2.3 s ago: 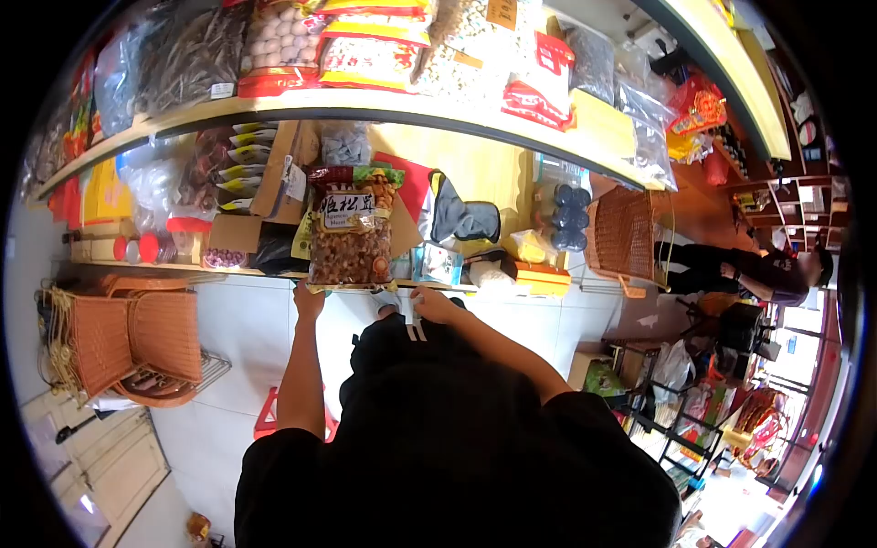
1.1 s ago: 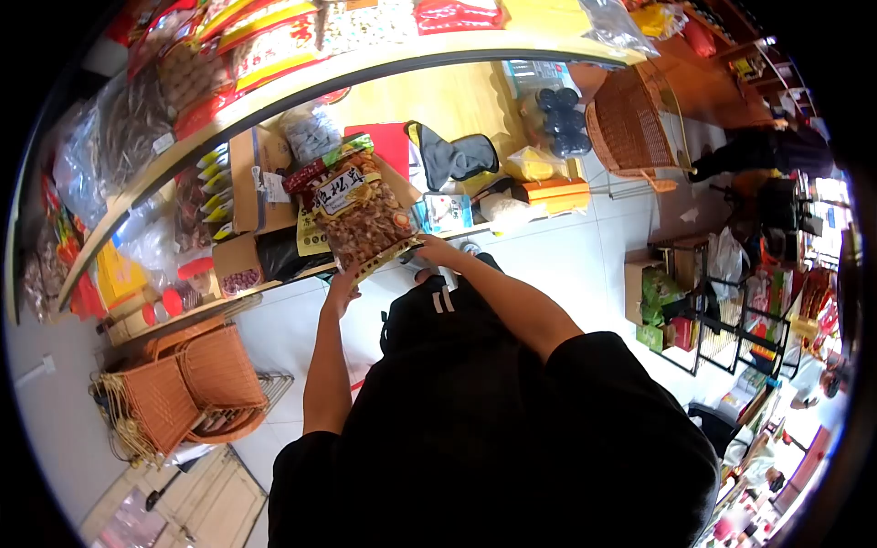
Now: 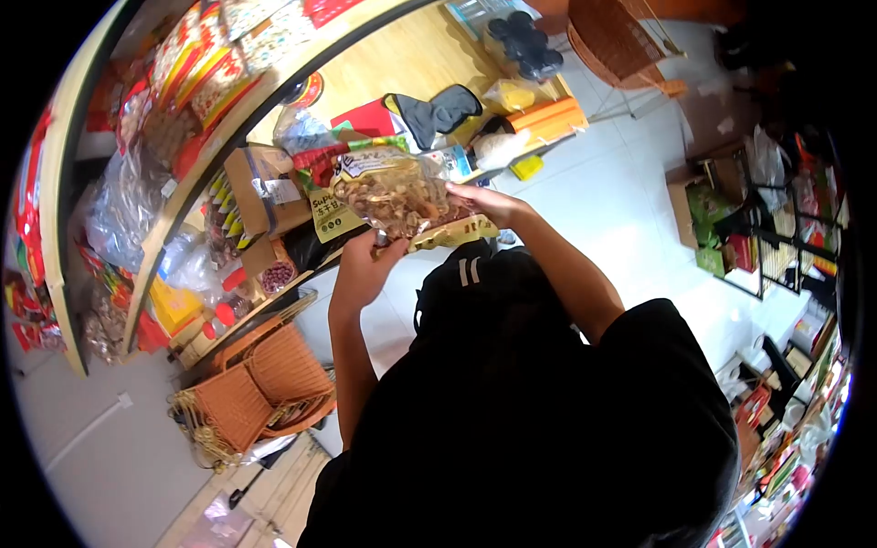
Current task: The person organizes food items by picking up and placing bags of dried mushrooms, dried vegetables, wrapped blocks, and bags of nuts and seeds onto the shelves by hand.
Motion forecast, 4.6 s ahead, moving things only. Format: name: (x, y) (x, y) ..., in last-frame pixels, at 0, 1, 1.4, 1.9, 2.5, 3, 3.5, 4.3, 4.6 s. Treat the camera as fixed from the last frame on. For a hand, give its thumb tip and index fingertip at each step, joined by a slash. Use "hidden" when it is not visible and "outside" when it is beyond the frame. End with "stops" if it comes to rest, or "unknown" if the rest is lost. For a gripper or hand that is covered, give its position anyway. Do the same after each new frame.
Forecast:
bag of dried mushrooms: (397, 196) (652, 245) (628, 233) (554, 229) (441, 211) (347, 173) (342, 76) hidden hidden
left hand: (401, 241)/(394, 243) (576, 334)/(589, 293) (528, 227)/(541, 224) (475, 222)/(486, 211) (365, 242)/(366, 209) (309, 237)/(298, 195) (267, 147)/(282, 101) unknown
right hand: (450, 176)/(433, 197) (681, 309)/(693, 254) (667, 312)/(694, 257) (599, 314)/(620, 246) (517, 304)/(528, 222) (438, 272)/(464, 189) (469, 258)/(506, 185) unknown

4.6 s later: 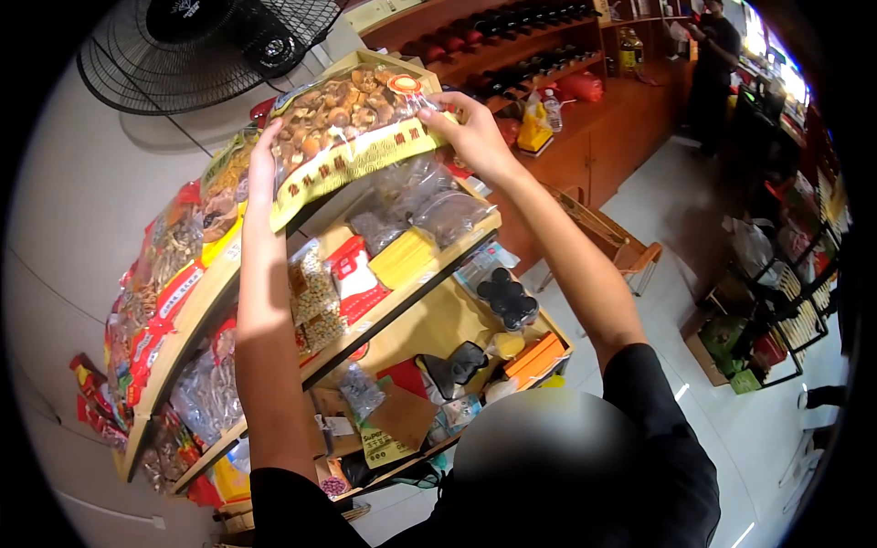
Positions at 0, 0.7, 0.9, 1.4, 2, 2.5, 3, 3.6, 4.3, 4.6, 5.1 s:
bag of dried mushrooms: (349, 126) (323, 100) (327, 99) (335, 94) (329, 99) (328, 112) (328, 112) hidden hidden hidden hidden
left hand: (279, 119)/(296, 117) (277, 110)/(289, 105) (289, 107)/(301, 104) (316, 123)/(299, 102) (307, 151)/(299, 137) (388, 464)/(387, 461) (346, 438)/(346, 434) (366, 388)/(363, 365) (399, 299)/(379, 282) (402, 294)/(377, 281) (373, 293)/(374, 283)
right hand: (421, 112)/(426, 107) (381, 72)/(381, 63) (387, 76)/(385, 66) (388, 81)/(390, 72) (388, 84)/(394, 82) (390, 83)/(391, 79) (336, 209)/(340, 199) (428, 272)/(441, 243) (430, 263)/(437, 240) (431, 265)/(432, 241) (417, 257)/(410, 241)

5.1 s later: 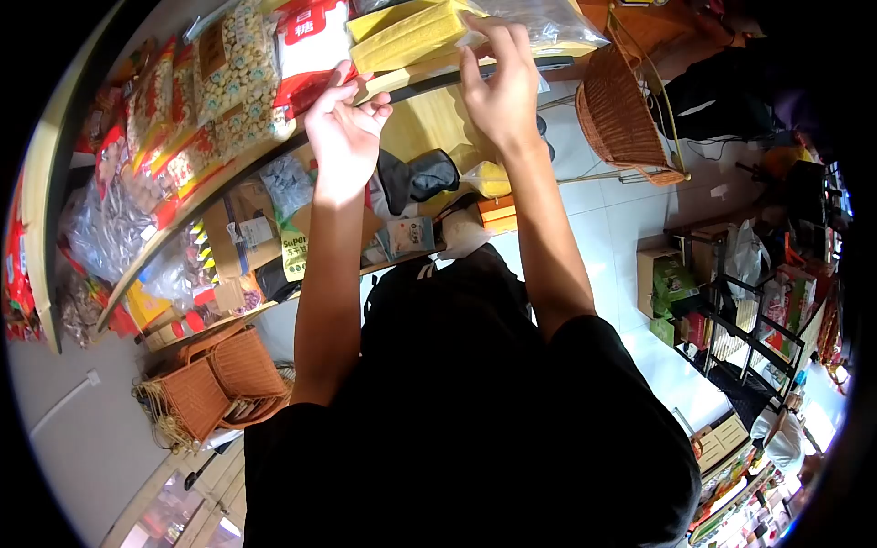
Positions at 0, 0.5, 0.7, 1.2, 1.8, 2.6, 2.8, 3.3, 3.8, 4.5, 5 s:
yellow wrapped block: (408, 41) (410, 68) (403, 94) (371, 171) (314, 214) (314, 297) (363, 337) (452, 399) (443, 349) (380, 291) (370, 284)
left hand: (348, 85)/(350, 62) (342, 94)/(353, 64) (334, 92)/(350, 71) (318, 178)/(357, 135) (269, 194)/(330, 154) (264, 289)/(283, 236) (300, 325)/(317, 275) (432, 406)/(440, 375) (431, 365)/(428, 339) (373, 305)/(372, 283) (359, 289)/(353, 262)
right hand: (465, 49)/(467, 19) (444, 95)/(440, 77) (417, 154)/(404, 147) (385, 258)/(360, 252) (356, 267)/(355, 245) (340, 344)/(350, 303) (391, 373)/(398, 335) (468, 422)/(475, 399) (448, 363)/(462, 336) (391, 334)/(391, 321) (379, 319)/(391, 300)

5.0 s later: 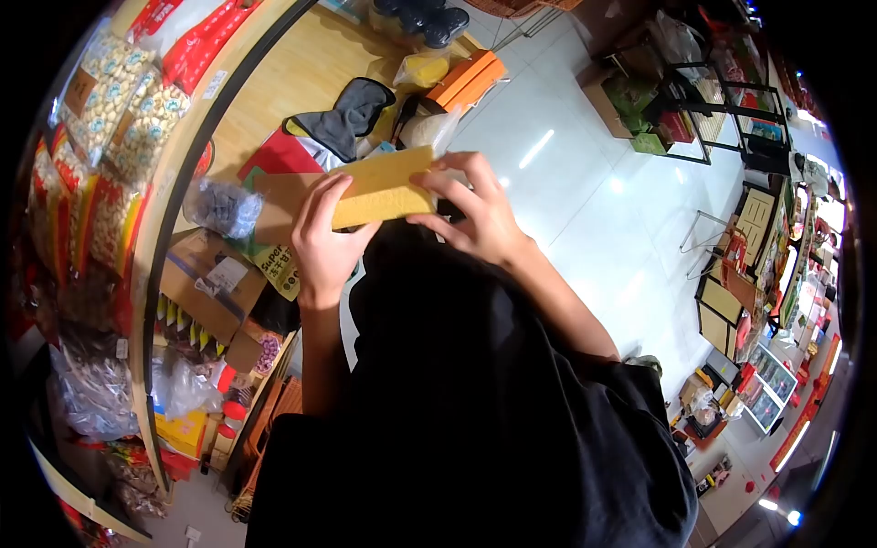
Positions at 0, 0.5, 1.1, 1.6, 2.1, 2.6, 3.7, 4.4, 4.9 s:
yellow wrapped block: (384, 189) (389, 192) (405, 211) (382, 169) (394, 138) (392, 126) (390, 115) (374, 114) (380, 115)
left hand: (373, 214)/(349, 178) (368, 215)/(372, 179) (388, 226)/(380, 194) (378, 196)/(357, 194) (386, 166)/(372, 156) (387, 150)/(377, 132) (382, 136)/(371, 126) (365, 140)/(352, 129) (371, 140)/(358, 128)
right hand: (419, 223)/(422, 183) (429, 224)/(398, 176) (442, 227)/(414, 199) (416, 161)/(415, 128) (398, 142)/(407, 110) (396, 118)/(403, 100) (422, 140)/(417, 124) (423, 181)/(418, 162) (438, 196)/(435, 183)

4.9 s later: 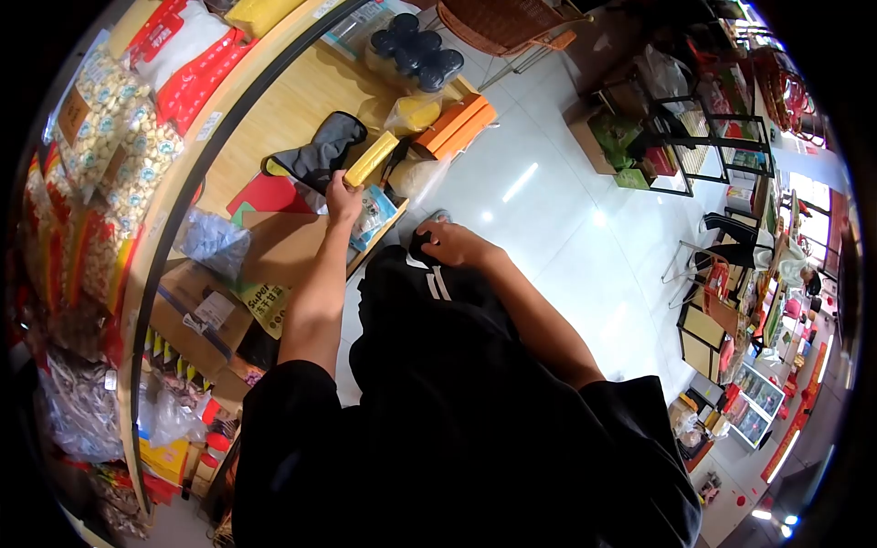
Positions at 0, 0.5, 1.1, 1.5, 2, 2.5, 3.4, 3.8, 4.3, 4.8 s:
yellow wrapped block: (263, 12) (263, 12) (263, 12) (263, 12) (263, 12) outside (260, 7) (307, 163) (385, 321) (365, 325)
gray cloth with black trim: (318, 151) (318, 151) (317, 148) (279, 176) (273, 231) stops
left hand: (360, 183)/(347, 170) (367, 179)/(355, 166) (322, 178)/(309, 165) (251, 202)/(243, 194) (276, 185)/(262, 158) (286, 31)/(233, 22) (275, 32)/(240, 16) (301, 233)/(265, 207) (296, 350)/(313, 299) (298, 374)/(308, 340)
right hand: (425, 247)/(422, 233) (428, 242)/(427, 230) (445, 239)/(443, 229) (441, 228)/(435, 219) (433, 123)/(420, 114) outside outside outside/(396, 9) (405, 311)/(346, 307) (371, 328)/(351, 307)

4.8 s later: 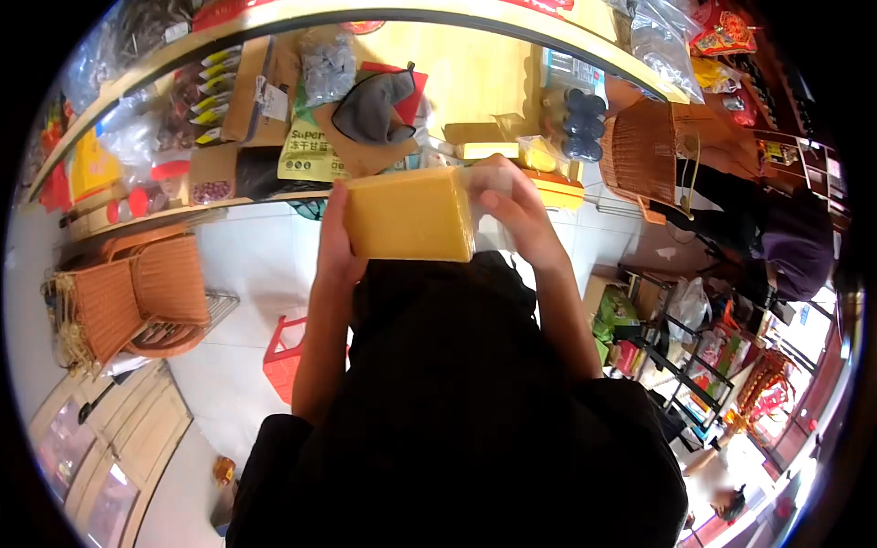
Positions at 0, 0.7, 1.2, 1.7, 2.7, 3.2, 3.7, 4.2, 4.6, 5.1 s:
yellow wrapped block: (410, 215) (397, 202) (448, 179) (480, 132) (484, 138) (481, 138) (482, 136) (482, 140) (487, 134) (488, 134)
left hand: (337, 184)/(369, 175) (374, 205)/(352, 171) (439, 183)/(421, 155) (472, 139)/(448, 122) (474, 136)/(453, 131) (466, 162)/(455, 150) (465, 153)/(458, 142) (470, 158)/(451, 145) (466, 146)/(456, 138) (457, 158)/(453, 149)
right hand: (479, 197)/(470, 176) (423, 216)/(438, 185) (465, 191)/(476, 168) (498, 139)/(498, 124) (507, 147)/(506, 124) (507, 146)/(507, 123) (504, 148)/(506, 125) (511, 153)/(504, 128) (514, 151)/(508, 128) (520, 153)/(513, 126)

